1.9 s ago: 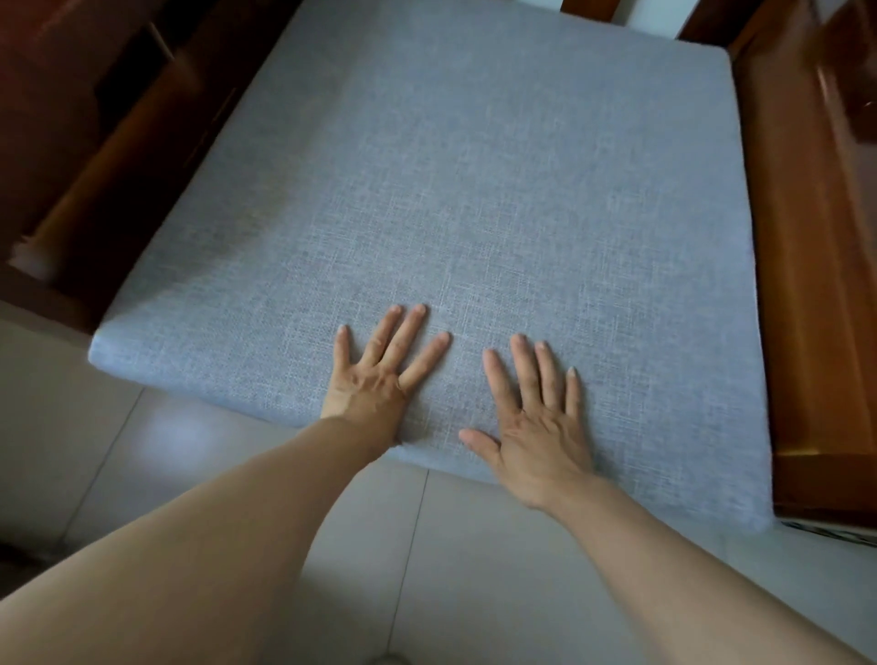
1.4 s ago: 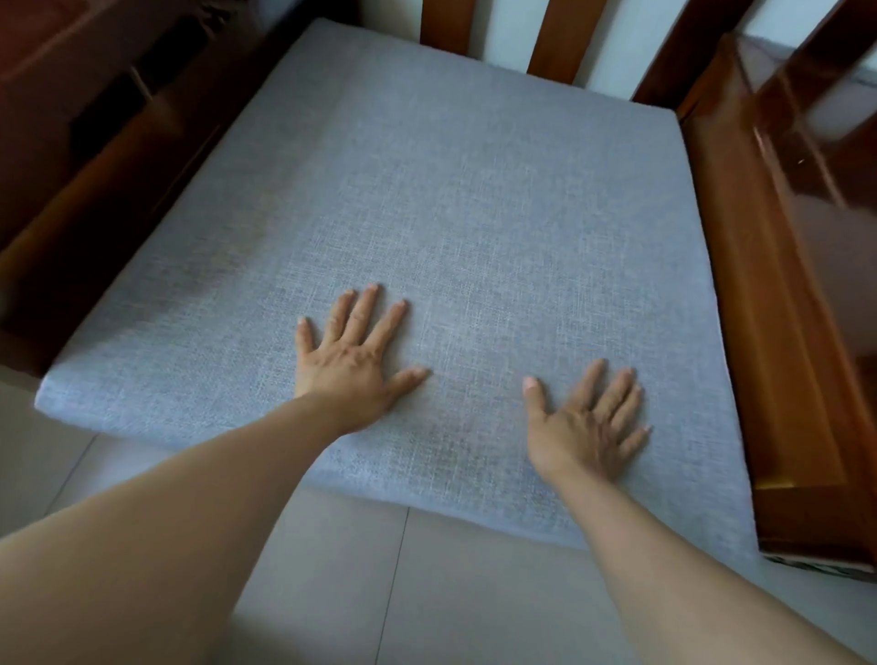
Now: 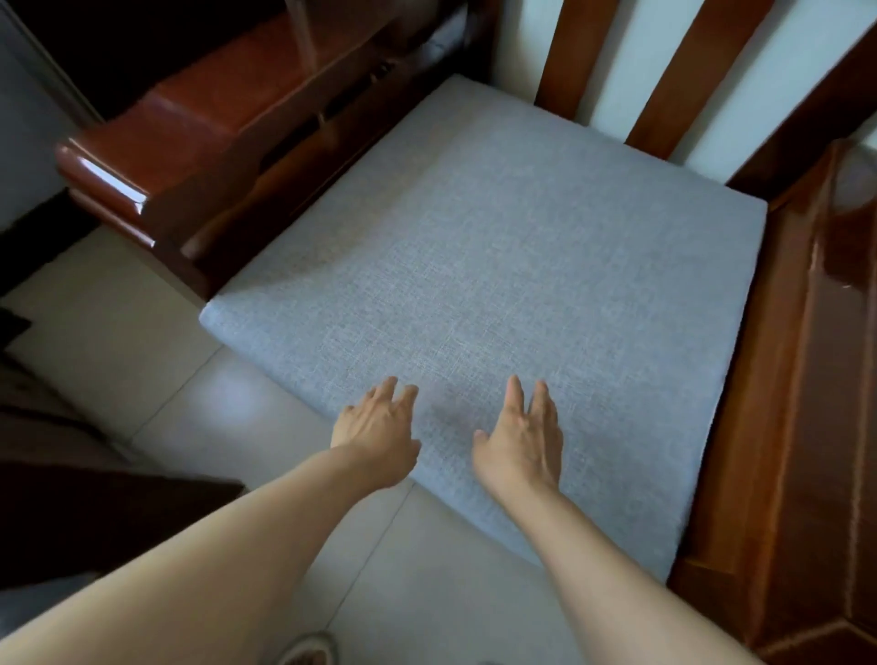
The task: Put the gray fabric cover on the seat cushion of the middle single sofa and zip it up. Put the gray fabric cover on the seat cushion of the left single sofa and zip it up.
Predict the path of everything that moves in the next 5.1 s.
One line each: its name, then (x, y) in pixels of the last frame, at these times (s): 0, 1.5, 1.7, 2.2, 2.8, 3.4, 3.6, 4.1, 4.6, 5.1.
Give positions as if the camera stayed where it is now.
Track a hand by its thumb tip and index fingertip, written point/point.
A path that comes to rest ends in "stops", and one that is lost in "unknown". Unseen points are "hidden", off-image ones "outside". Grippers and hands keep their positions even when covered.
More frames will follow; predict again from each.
left hand: (419, 428)/(415, 376) outside outside outside outside outside outside outside outside outside
right hand: (485, 420)/(522, 367) outside outside outside outside outside outside outside outside outside

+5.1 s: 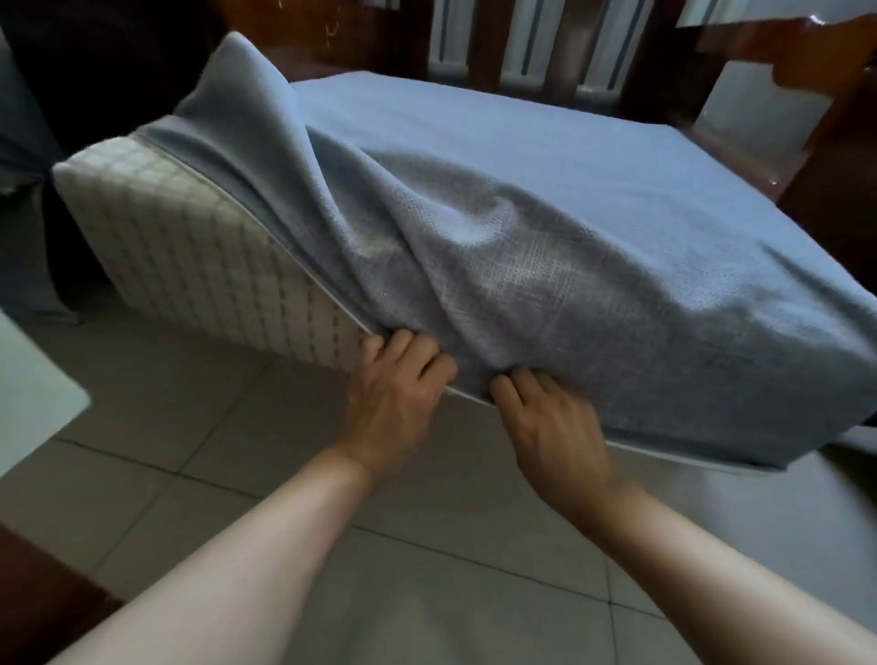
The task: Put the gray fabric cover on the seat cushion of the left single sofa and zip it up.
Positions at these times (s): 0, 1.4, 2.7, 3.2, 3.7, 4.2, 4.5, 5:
gray fabric cushion cover: (507, 247) (525, 254) outside outside outside outside outside outside
cream patterned seat cushion: (219, 267) (194, 256) outside outside outside outside outside outside
left hand: (438, 362)/(441, 372) (407, 350)/(422, 326) outside outside outside outside outside outside
right hand: (520, 399)/(506, 402) (548, 372)/(509, 333) outside outside outside outside outside outside

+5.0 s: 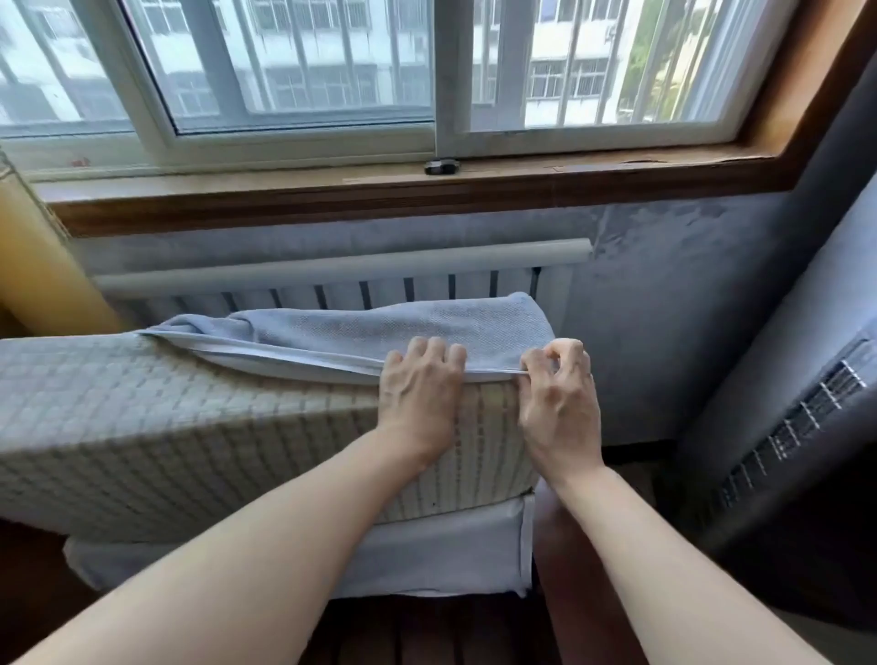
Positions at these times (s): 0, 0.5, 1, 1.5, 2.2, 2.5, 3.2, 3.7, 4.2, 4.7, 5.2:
gray fabric cushion cover: (377, 336) (382, 320) (387, 323) (376, 322) (306, 325) (293, 322) (231, 315) (191, 318) (122, 328) (57, 377) (102, 387)
left hand: (437, 387)/(455, 353) (481, 353)/(496, 339) (477, 354)/(484, 361) (321, 385)/(284, 354) (184, 321)/(176, 315) (137, 311)/(153, 309) (82, 307)/(74, 310) (91, 319)/(57, 328) (5, 343)/outside outside outside
right hand: (535, 378)/(530, 376) (561, 373)/(545, 350) (555, 377)/(539, 375) (385, 361)/(376, 368) (228, 356)/(244, 347) (173, 348)/(199, 329) (137, 344)/(154, 341) (71, 340)/(107, 323) (60, 346)/(68, 343) outside (62, 457)/(20, 457)

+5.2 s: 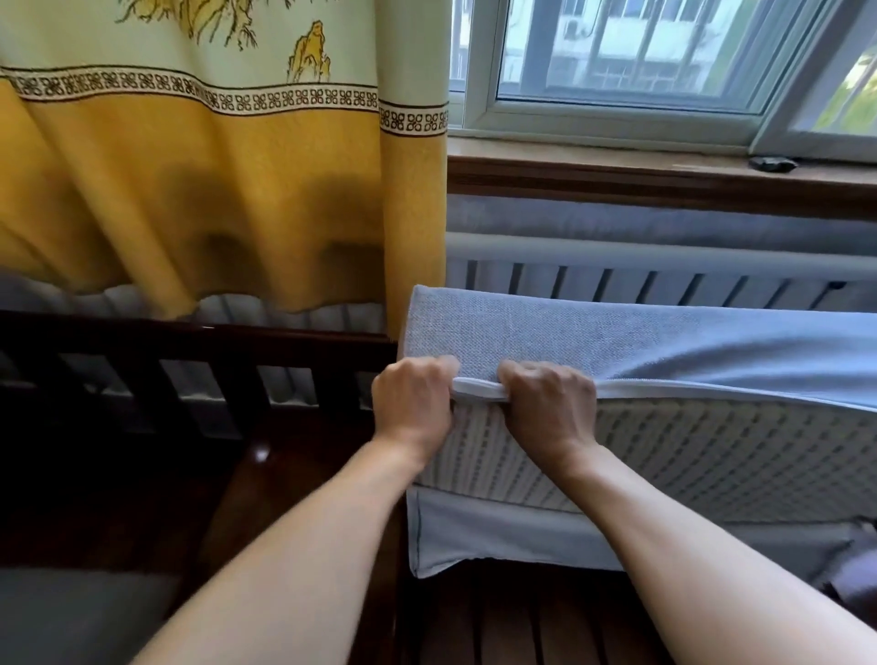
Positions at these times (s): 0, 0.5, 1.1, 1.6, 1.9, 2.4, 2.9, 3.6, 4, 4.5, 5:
gray fabric cushion cover: (644, 350) (685, 333) (697, 337) (730, 350) (789, 341) (790, 342) (796, 340) (738, 568) (723, 581) (819, 631) outside
left hand: (438, 401)/(441, 399) (479, 396)/(499, 369) (671, 394)/(698, 403) (848, 425)/(874, 384) outside outside outside (812, 549)/(856, 501) (813, 560)/(852, 509) outside outside
right hand: (524, 408)/(521, 404) (563, 380)/(593, 369) (850, 414)/(816, 413) outside outside outside outside (861, 559)/(850, 527) (829, 589)/(818, 578) outside outside

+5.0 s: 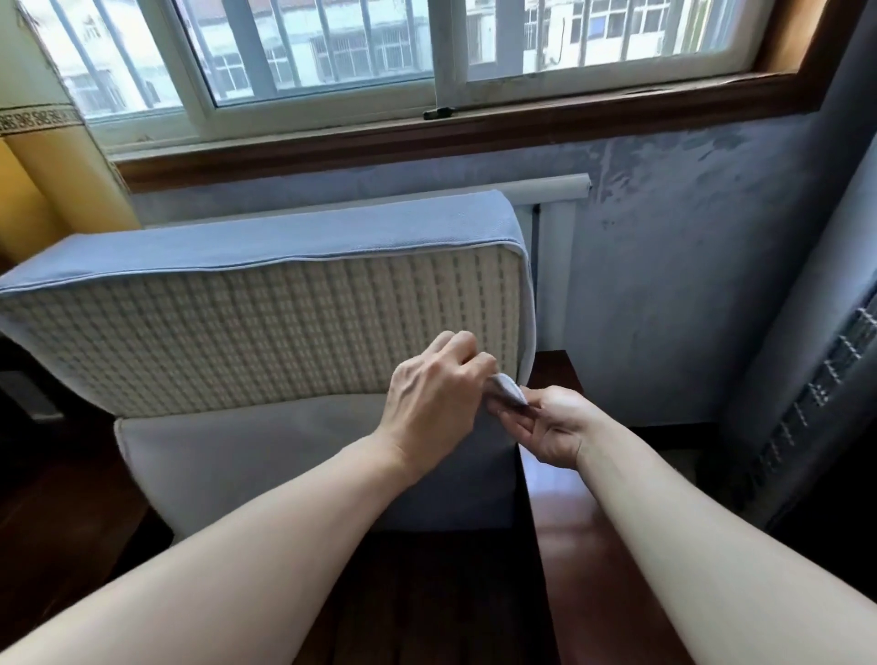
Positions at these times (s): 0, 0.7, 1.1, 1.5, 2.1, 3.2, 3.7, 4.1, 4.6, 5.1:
gray fabric cushion cover: (295, 446) (366, 349) (427, 383) (435, 374) (436, 391) (442, 402) (440, 394) (439, 358) (414, 347) (329, 325)
left hand: (482, 378)/(478, 383) (507, 276)/(507, 276) (505, 259)/(510, 263) (505, 238)/(507, 245) (509, 226)/(505, 231) (514, 226)/(505, 230) (515, 227)/(509, 230) (516, 243)/(496, 245) (466, 238)/(465, 242) (299, 281)/(298, 279)
right hand: (513, 397)/(492, 394) (512, 310)/(520, 316) (513, 276)/(516, 288) (524, 273)/(521, 278) (536, 344)/(520, 336) (530, 405)/(519, 403) (530, 324)/(529, 323) (539, 248)/(537, 246) (513, 228)/(506, 229) (521, 237)/(506, 232)

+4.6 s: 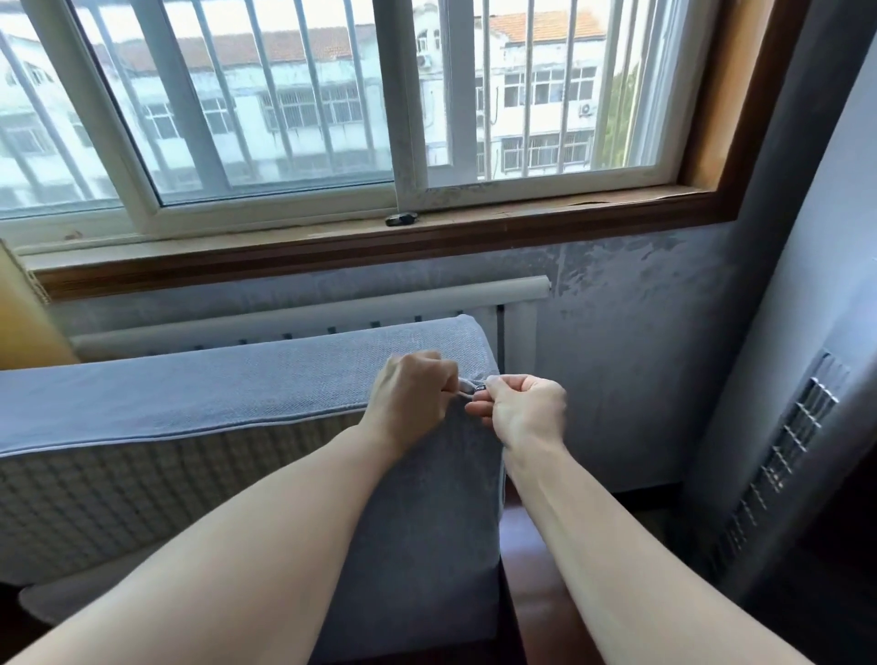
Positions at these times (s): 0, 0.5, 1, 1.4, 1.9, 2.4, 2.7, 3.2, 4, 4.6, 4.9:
gray fabric cushion cover: (397, 521) (299, 500) (238, 504) (148, 504) (129, 504) (76, 517) (1, 539) outside outside outside outside
left hand: (445, 387)/(444, 392) (261, 439)/(261, 439) (227, 424)/(222, 430) (113, 454)/(117, 444) outside outside outside outside outside outside outside
right hand: (493, 378)/(488, 386) (504, 392)/(490, 393) (449, 401)/(426, 406) (201, 427)/(175, 439) (205, 428)/(185, 443) (167, 451)/(153, 451) outside outside outside outside outside

